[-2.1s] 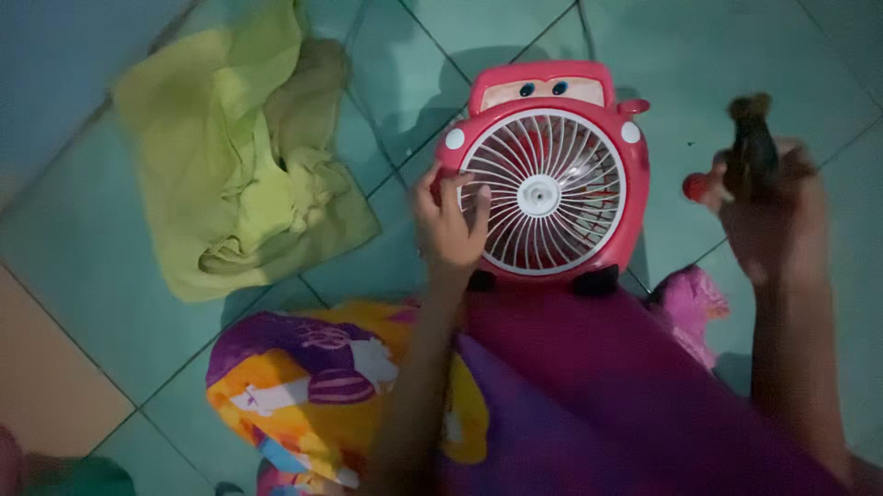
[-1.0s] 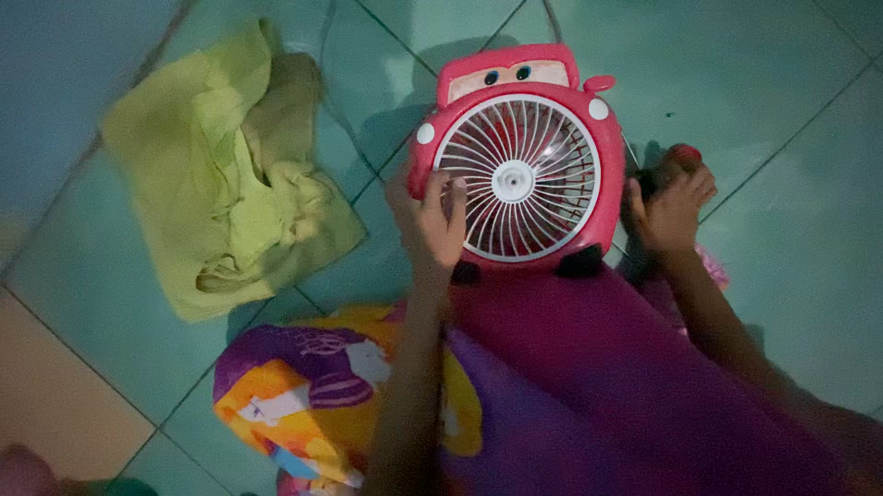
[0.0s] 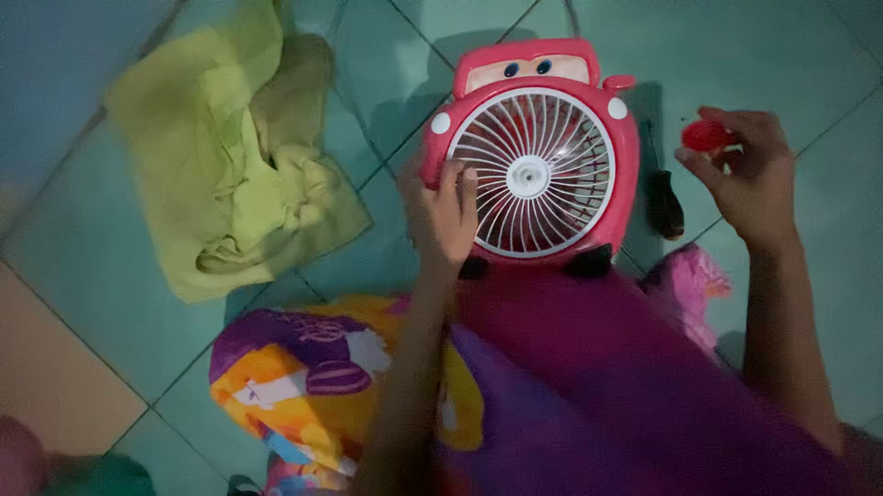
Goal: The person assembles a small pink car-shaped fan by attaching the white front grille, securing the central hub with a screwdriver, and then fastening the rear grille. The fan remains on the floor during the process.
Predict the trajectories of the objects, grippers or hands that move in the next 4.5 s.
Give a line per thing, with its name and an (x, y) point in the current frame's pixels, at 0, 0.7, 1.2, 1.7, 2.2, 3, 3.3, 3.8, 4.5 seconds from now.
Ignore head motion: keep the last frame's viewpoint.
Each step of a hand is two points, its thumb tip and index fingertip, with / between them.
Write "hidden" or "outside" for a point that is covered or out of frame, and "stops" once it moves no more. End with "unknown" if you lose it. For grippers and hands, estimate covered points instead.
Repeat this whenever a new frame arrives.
round red hub cap: (705, 136) (532, 175) (533, 178) (534, 174) (537, 175) (546, 175) (541, 171) stops
left hand: (472, 173)/(460, 165) (475, 174)/(462, 168) (471, 172)/(446, 159) (530, 183)/(461, 146) (532, 174)/(467, 140) (551, 204)/(540, 168) (547, 206)/(546, 175) (531, 177)/(523, 162) (544, 172)/(474, 127)
right hand: (682, 159)/(705, 128) (539, 201)/(524, 162) (546, 205)/(533, 168) (536, 203)/(537, 160) (545, 197)/(542, 163) (537, 195)/(532, 144) (548, 193)/(540, 154) (531, 190)/(553, 163) (565, 209)/(582, 182)

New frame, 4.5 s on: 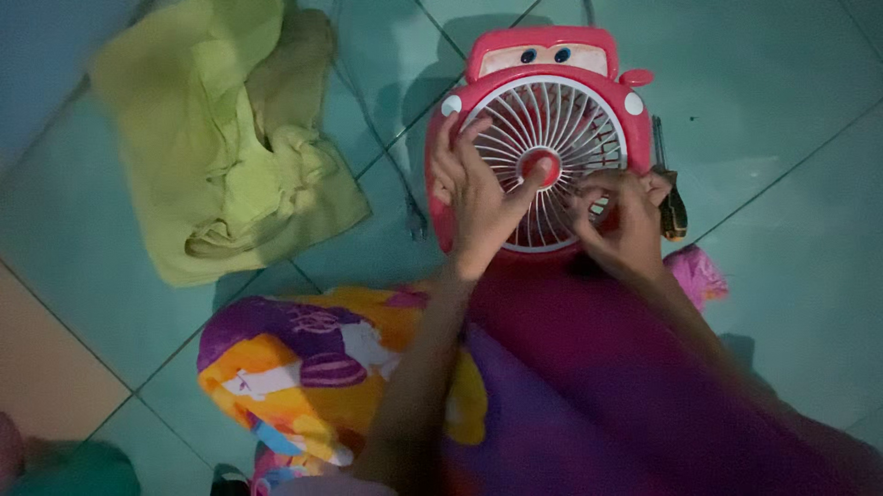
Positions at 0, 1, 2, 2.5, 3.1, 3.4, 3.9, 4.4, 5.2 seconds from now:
left hand: (550, 167)/(480, 118) (543, 168)/(476, 130) (488, 165)/(470, 132) (493, 166)/(451, 126) (536, 178)/(449, 136) (539, 166)/(459, 147) (551, 167)/(467, 150) (552, 169)/(433, 125) (552, 176)/(448, 150)
right hand: (569, 205)/(587, 178) (578, 202)/(586, 169) (569, 199)/(573, 168) (553, 197)/(525, 162) (547, 200)/(554, 160) (533, 197)/(561, 170) (549, 198)/(561, 151) (545, 197)/(550, 161) (539, 203)/(550, 163)

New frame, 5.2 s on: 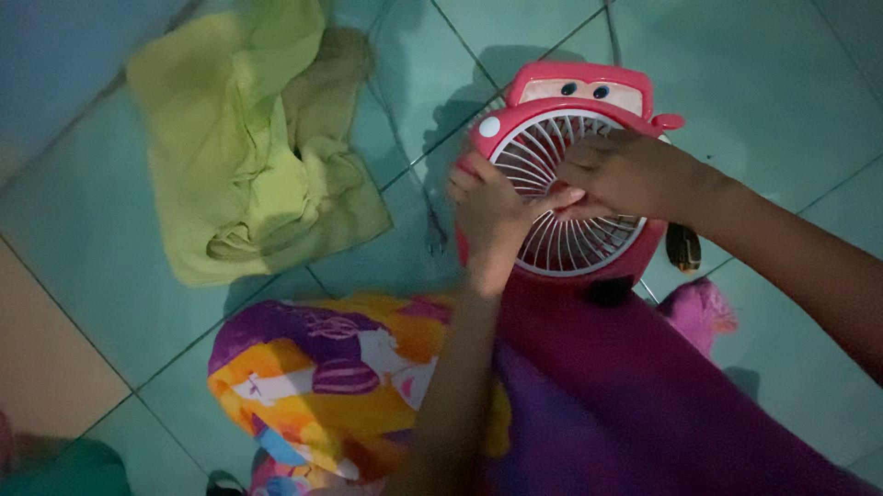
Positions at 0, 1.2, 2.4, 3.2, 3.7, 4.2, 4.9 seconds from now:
pink car-shaped fan: (566, 179) (555, 174) (558, 164) (562, 177) (554, 166) (544, 163) (550, 172)
round red hub cap: (560, 197) (553, 190) (556, 180) (552, 195) (549, 181) (540, 177) (545, 189)
left hand: (577, 197)/(475, 165) (481, 161)/(448, 153) (476, 165)/(452, 151) (475, 168)/(452, 150) (468, 171)/(444, 159) (464, 172)/(440, 160) (468, 172)/(446, 170)
right hand: (565, 221)/(578, 184) (536, 200)/(571, 182) (540, 187)/(566, 172) (550, 215)/(562, 180) (540, 196)/(560, 172) (530, 185)/(563, 169) (532, 209)/(558, 171)

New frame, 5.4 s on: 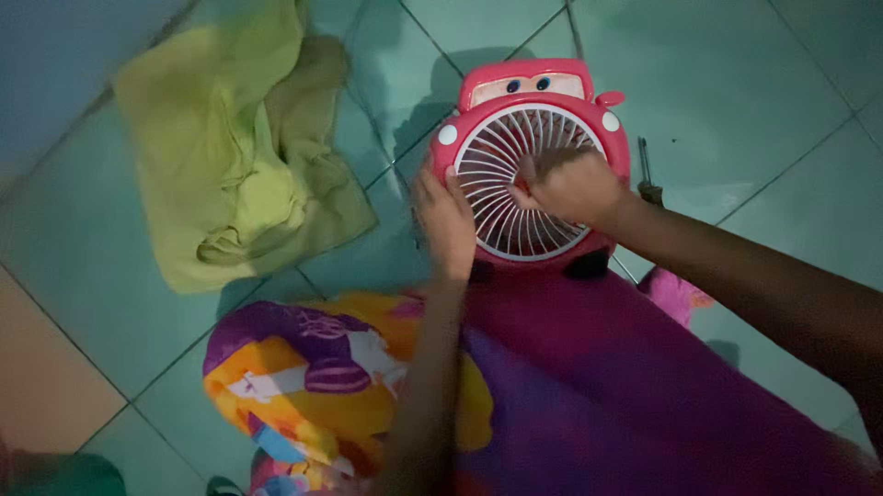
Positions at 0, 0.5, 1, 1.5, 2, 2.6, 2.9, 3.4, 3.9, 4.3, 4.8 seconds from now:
pink car-shaped fan: (528, 169) (532, 175) (539, 175) (552, 134) (553, 122) (545, 150) (528, 158) (527, 162) (537, 156) stops
round red hub cap: (521, 185) (542, 185) (542, 185) (542, 185) (542, 185) hidden hidden hidden hidden hidden hidden
left hand: (450, 167)/(426, 152) (452, 165)/(432, 147) (472, 143)/(455, 132) (467, 126)/(453, 93) (460, 169)/(444, 116) (439, 158)/(424, 117) (424, 170)/(417, 135) (536, 157)/(500, 100) (525, 135)/(507, 81) (561, 154)/(521, 71) (534, 169)/(478, 80)
right hand: (508, 194)/(535, 174) (601, 131)/(626, 124) (634, 154)/(623, 143) (644, 150)/(646, 105) (620, 193)/(653, 148) (611, 216)/(642, 187) (614, 216)/(624, 200) (609, 197)/(606, 183) (699, 163)/(708, 135) (697, 153)/(701, 150) (694, 150)/(698, 150)

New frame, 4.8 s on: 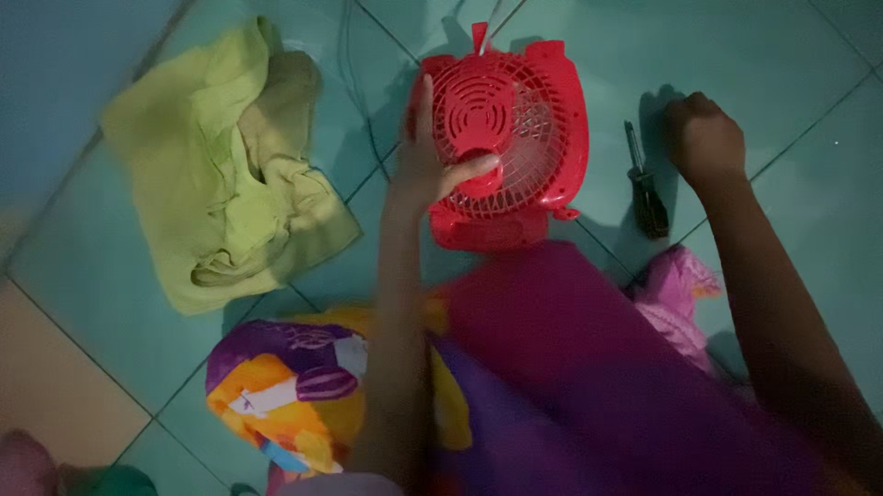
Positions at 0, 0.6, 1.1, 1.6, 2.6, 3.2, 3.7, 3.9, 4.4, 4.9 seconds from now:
black-handled screwdriver: (644, 183) (644, 183) (644, 183) (644, 183) (643, 177) (593, 219) (591, 216) (592, 216) (592, 213) (596, 225)
small metal screw: hidden (647, 163) (581, 191) (572, 201) (510, 175) (524, 184) (527, 187) (529, 189) (530, 194) (535, 204)
left hand: (493, 167)/(426, 82) (455, 124)/(418, 90) (522, 170)/(538, 131) (565, 202)/(562, 192) (500, 182)/(506, 172) (505, 187)/(513, 174) (511, 190)/(518, 182) (512, 191)/(520, 182) (514, 194)/(520, 188) (518, 202)/(521, 154)
right hand: (677, 121)/(681, 121) (666, 141)/(666, 141) (595, 174)/(588, 175) (582, 193)/(573, 196) (634, 193)/(650, 178) (582, 243)/(604, 223) (597, 235)/(616, 224) (600, 237)/(615, 225) (601, 239)/(618, 228) (608, 247)/(621, 214)

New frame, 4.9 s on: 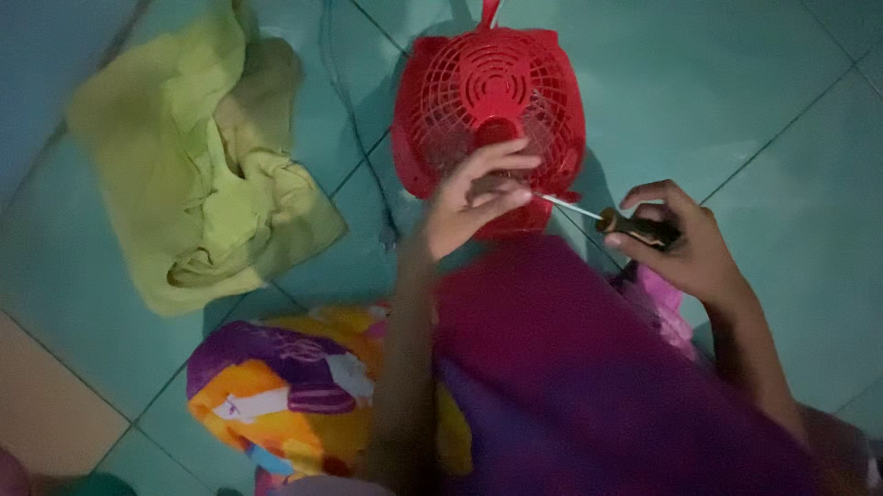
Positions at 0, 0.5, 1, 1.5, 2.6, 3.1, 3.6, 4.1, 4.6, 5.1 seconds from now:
black-handled screwdriver: (614, 222) (697, 178) (672, 173) (669, 211) (669, 211) (669, 211) (626, 169) (655, 196) (640, 195) (646, 193)
small metal screw: (534, 193) (646, 221) (782, 255) hidden (677, 193) (619, 152) (534, 137) (542, 149) (552, 158) (556, 166)
left hand: (522, 193)/(525, 142) (438, 156)/(415, 190) (505, 175)/(505, 180) (634, 215)/(645, 202) (676, 210)/(688, 173) (609, 159)/(610, 143) (530, 148)/(531, 136) (528, 154)/(537, 145) (537, 160)/(547, 157) (541, 168)/(549, 163)
right hand: (612, 239)/(626, 205) (680, 201)/(685, 189) (657, 207)/(687, 186) (738, 235)/(771, 218) (695, 196)/(704, 180) (657, 152)/(650, 163) (607, 190)/(641, 172) (637, 217)/(644, 197) (622, 223)/(626, 204) (632, 224)/(632, 204)

